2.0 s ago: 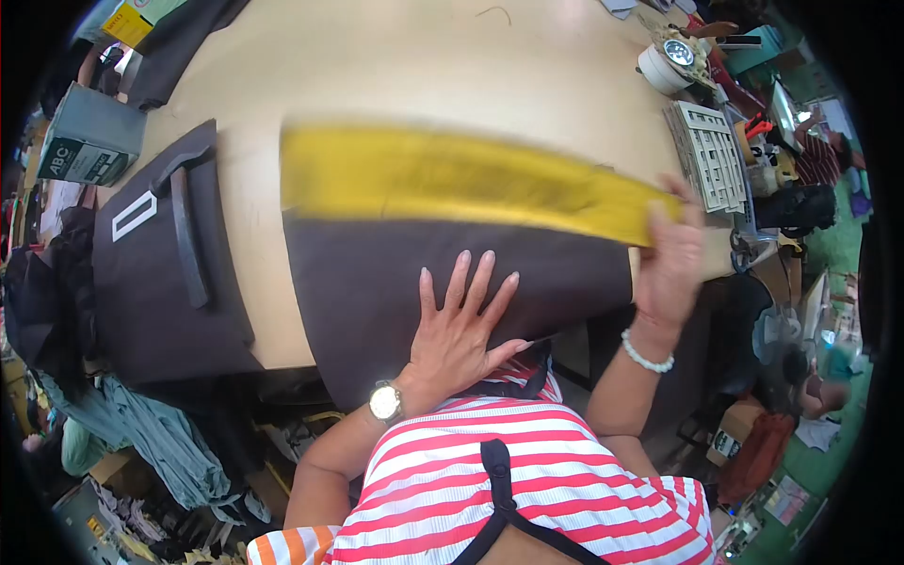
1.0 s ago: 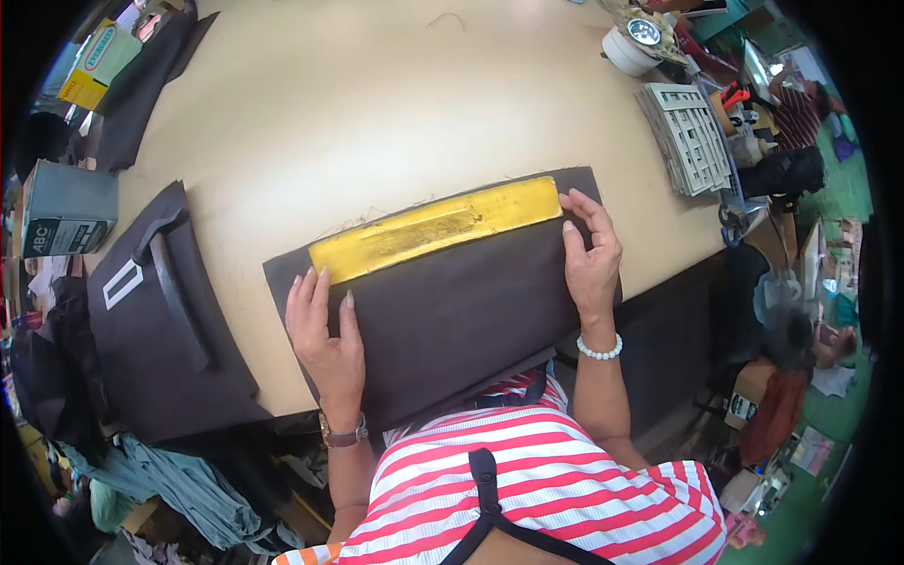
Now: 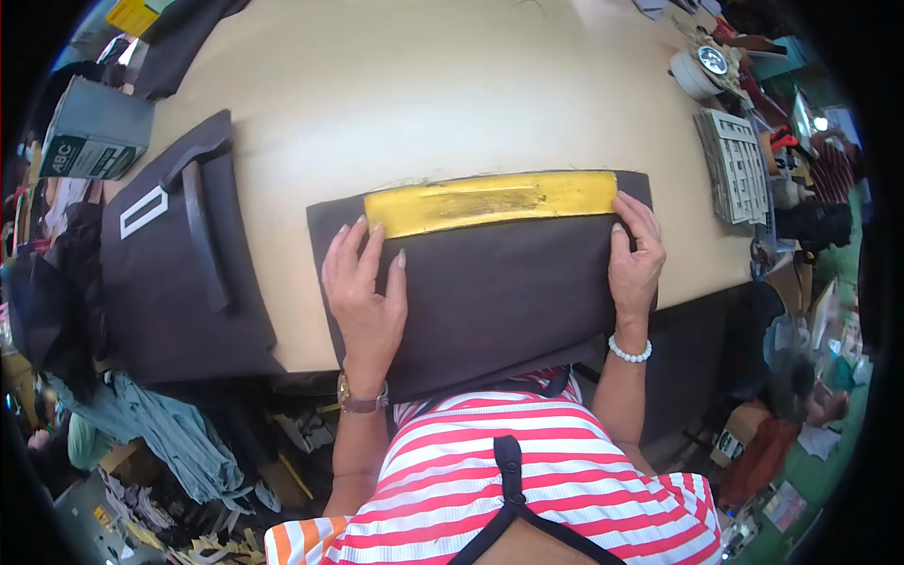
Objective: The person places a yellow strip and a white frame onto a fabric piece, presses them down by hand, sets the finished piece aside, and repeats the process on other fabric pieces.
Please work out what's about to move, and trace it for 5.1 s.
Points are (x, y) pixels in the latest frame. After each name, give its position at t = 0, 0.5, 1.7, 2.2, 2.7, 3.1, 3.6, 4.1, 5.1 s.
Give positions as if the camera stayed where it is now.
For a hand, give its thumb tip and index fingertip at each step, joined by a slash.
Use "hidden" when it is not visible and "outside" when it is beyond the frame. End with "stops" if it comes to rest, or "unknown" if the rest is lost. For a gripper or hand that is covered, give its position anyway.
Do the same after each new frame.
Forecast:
left hand: (394, 260)/(378, 227) (394, 262)/(380, 226) (402, 256)/(390, 223) (419, 247)/(429, 207) stops
right hand: (619, 228)/(616, 201) (619, 228)/(615, 204) (606, 212)/(609, 201) (694, 168)/(694, 162) (726, 131)/(721, 116) (727, 139)/(715, 111) (718, 140)/(716, 121) (723, 139)/(719, 130) (730, 139)/(728, 132)

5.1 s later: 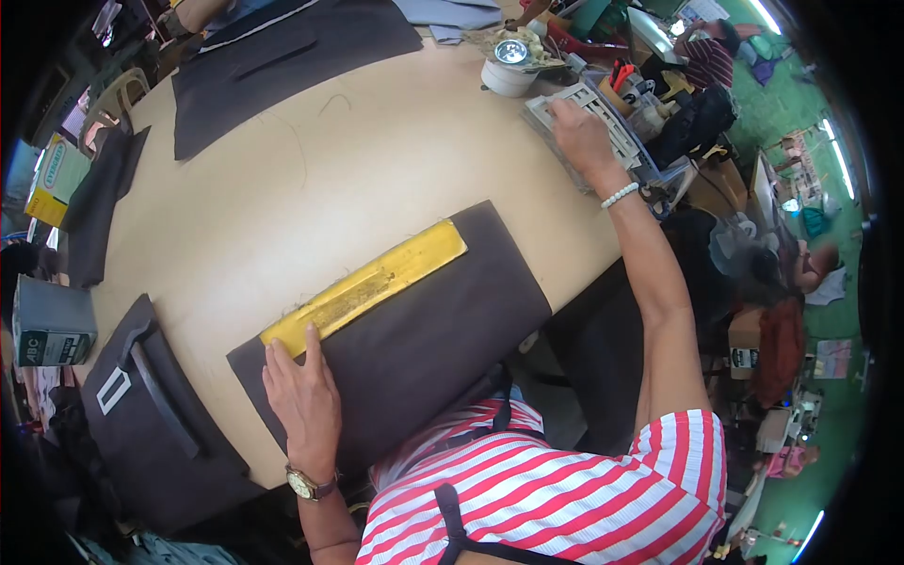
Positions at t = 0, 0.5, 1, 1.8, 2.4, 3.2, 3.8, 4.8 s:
white rectangular frame: hidden (558, 123) (557, 127) (570, 59) (402, 329) (382, 329) stops
right hand: (557, 114)/(553, 109) (555, 118)/(556, 112) (550, 131)/(551, 118) (648, 73)/(644, 54) (444, 293)/(446, 274) (440, 290)/(448, 271) (434, 291)/(441, 272) (411, 329)/(394, 292)

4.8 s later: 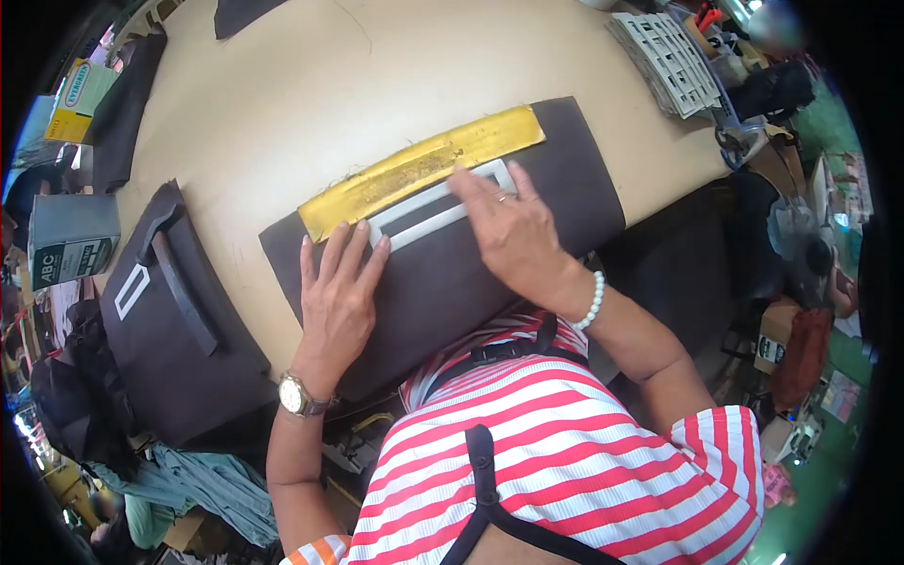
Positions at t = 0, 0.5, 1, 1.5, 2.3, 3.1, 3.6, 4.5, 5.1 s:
yellow strip: (421, 165) (421, 165) (421, 165) (421, 165) (411, 169) (480, 45) stops
dark brown fabric piece: (441, 266) (441, 266) (441, 266) (441, 266) (441, 266) (262, 388) (195, 371) (185, 326) (179, 346)
white rectangular frame: (441, 206) (442, 202) (436, 209) (436, 209) (436, 209) (221, 385) (111, 317) (134, 283) (135, 284)
dark metal hammer: (172, 280) (172, 280) (172, 280) (172, 280) (172, 280) (172, 280) hidden hidden (155, 232)
left hand: (353, 281)/(382, 240) (357, 279)/(389, 244) (367, 292)/(373, 256) (383, 288)/(377, 253) (337, 287)/(296, 267) (184, 484)/(171, 488) (97, 385)/(95, 376) (114, 336)/(108, 329) (142, 261)/(124, 263)
right hand: (478, 213)/(464, 169) (402, 275)/(409, 244) (533, 199)/(538, 166) outside (438, 182)/(409, 169) (295, 220)/(282, 171) (148, 254)/(133, 248) (171, 243)/(162, 229) (166, 249)/(156, 198)

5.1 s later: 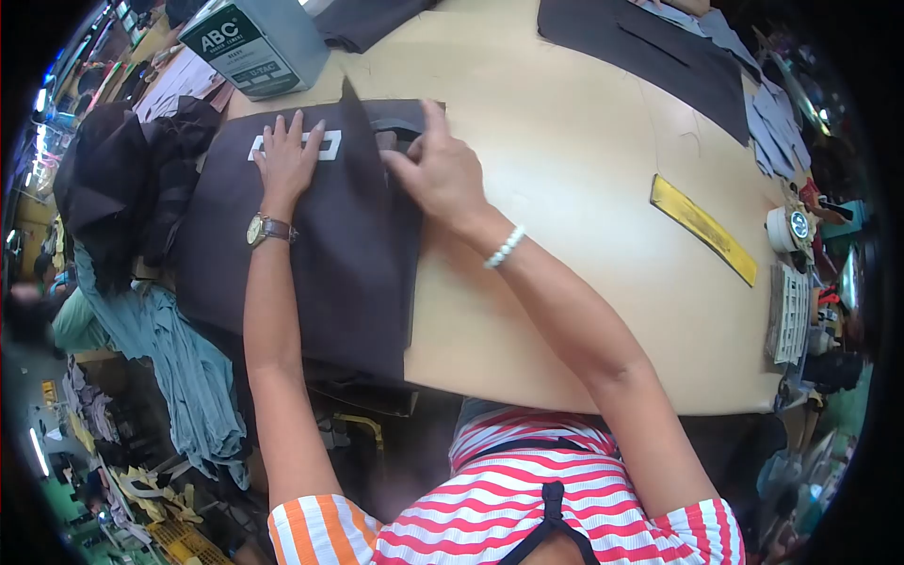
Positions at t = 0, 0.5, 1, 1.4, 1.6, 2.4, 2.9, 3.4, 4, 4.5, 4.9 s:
dark brown fabric piece: (314, 247) (326, 232) stops
dark brown fabric piece: hidden hidden hidden (740, 457) (740, 457) (712, 478) (754, 466) (674, 323) (631, 309) (623, 356) (626, 359)
dark metal hammer: (400, 130) (468, 180) (373, 206) (398, 182) stops
left hand: (321, 132)/(293, 115) (339, 136)/(296, 113) (324, 133)/(293, 112) (296, 133)/(301, 115) (284, 136)/(290, 115) (278, 139)/(290, 115) (312, 122)/(288, 89) (628, 323)/(615, 285) (530, 281)/(500, 238) (509, 341)/(510, 312) (545, 340)/(569, 307)
right hand: (400, 156)/(428, 105) (457, 139)/(478, 99) (354, 153)/(377, 115) (619, 293)/(629, 280) (766, 426)/(760, 426) (710, 420)/(709, 416) (791, 457)/(789, 443) (672, 264)/(670, 241) (747, 320)/(760, 307) (711, 415)/(729, 401) (712, 411)/(718, 401)

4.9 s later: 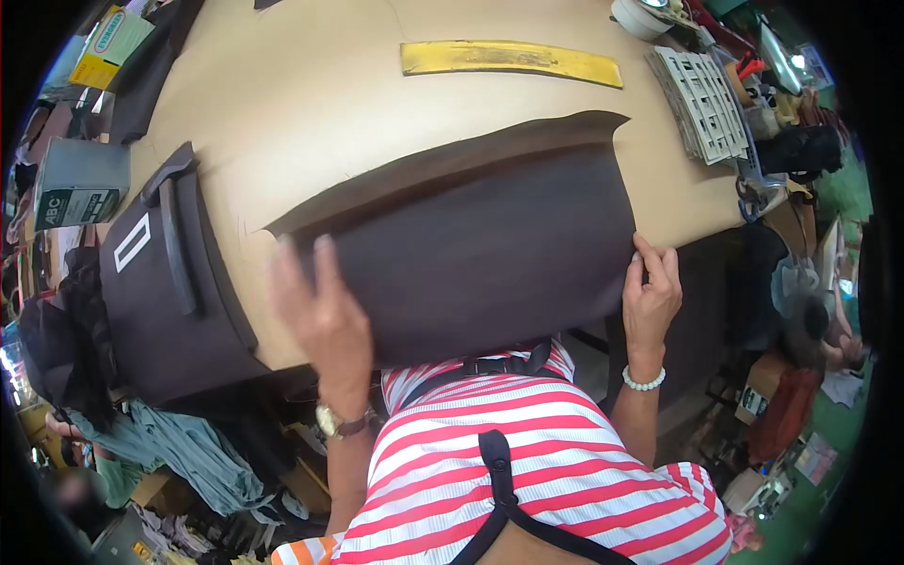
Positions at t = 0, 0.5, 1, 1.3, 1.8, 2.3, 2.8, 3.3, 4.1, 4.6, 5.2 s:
yellow strip: (514, 58) (509, 58) (469, 78) (429, 199) (434, 208) (447, 164) (443, 165) (443, 165) (443, 165) (450, 167) (442, 165)
right hand: (636, 256)/(640, 240) (500, 65)/(508, 43) (418, 62)/(452, 51) (476, 156)/(485, 127) (568, 188)/(578, 166) (571, 164)/(570, 150) (571, 164)/(570, 146) (570, 163)/(569, 146) (570, 165)/(571, 149) (569, 164)/(570, 146) (555, 161)/(560, 146)

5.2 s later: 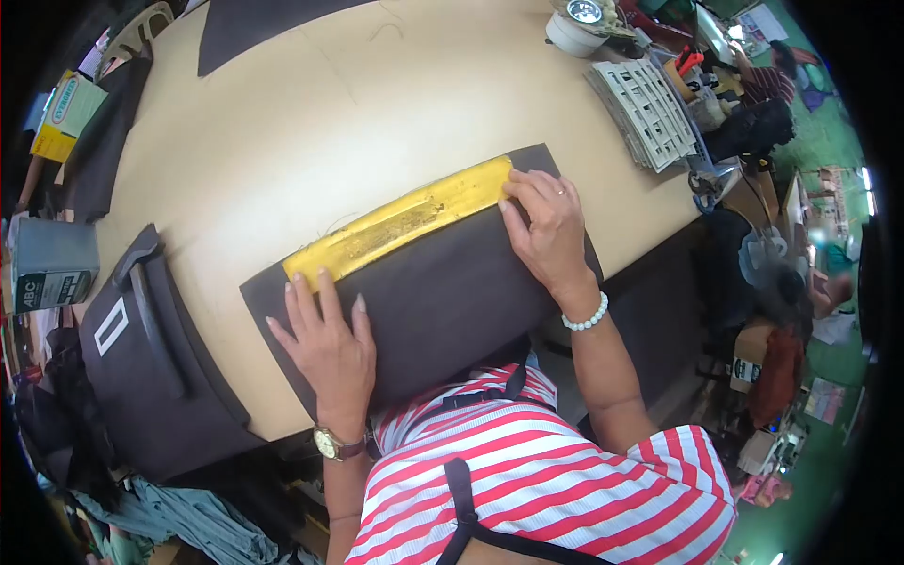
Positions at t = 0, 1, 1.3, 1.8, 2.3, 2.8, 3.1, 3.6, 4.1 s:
white rectangular frame: hidden hidden (642, 117) (678, 106) (512, 185) (415, 276) (411, 266) stops
left hand: (348, 304)/(319, 270) (357, 295)/(330, 270) (359, 293)/(329, 269) (358, 292)/(329, 268) (324, 275)/(318, 273) (316, 276)/(311, 268) (334, 292)/(310, 270) stops
right hand: (506, 204)/(509, 188) (661, 159)/(674, 155) (654, 160)/(669, 151) (676, 141)/(674, 148) (588, 183)/(577, 155) (467, 240)/(465, 219) (475, 224)/(476, 206) (489, 232)/(496, 204) (486, 232)/(499, 197)

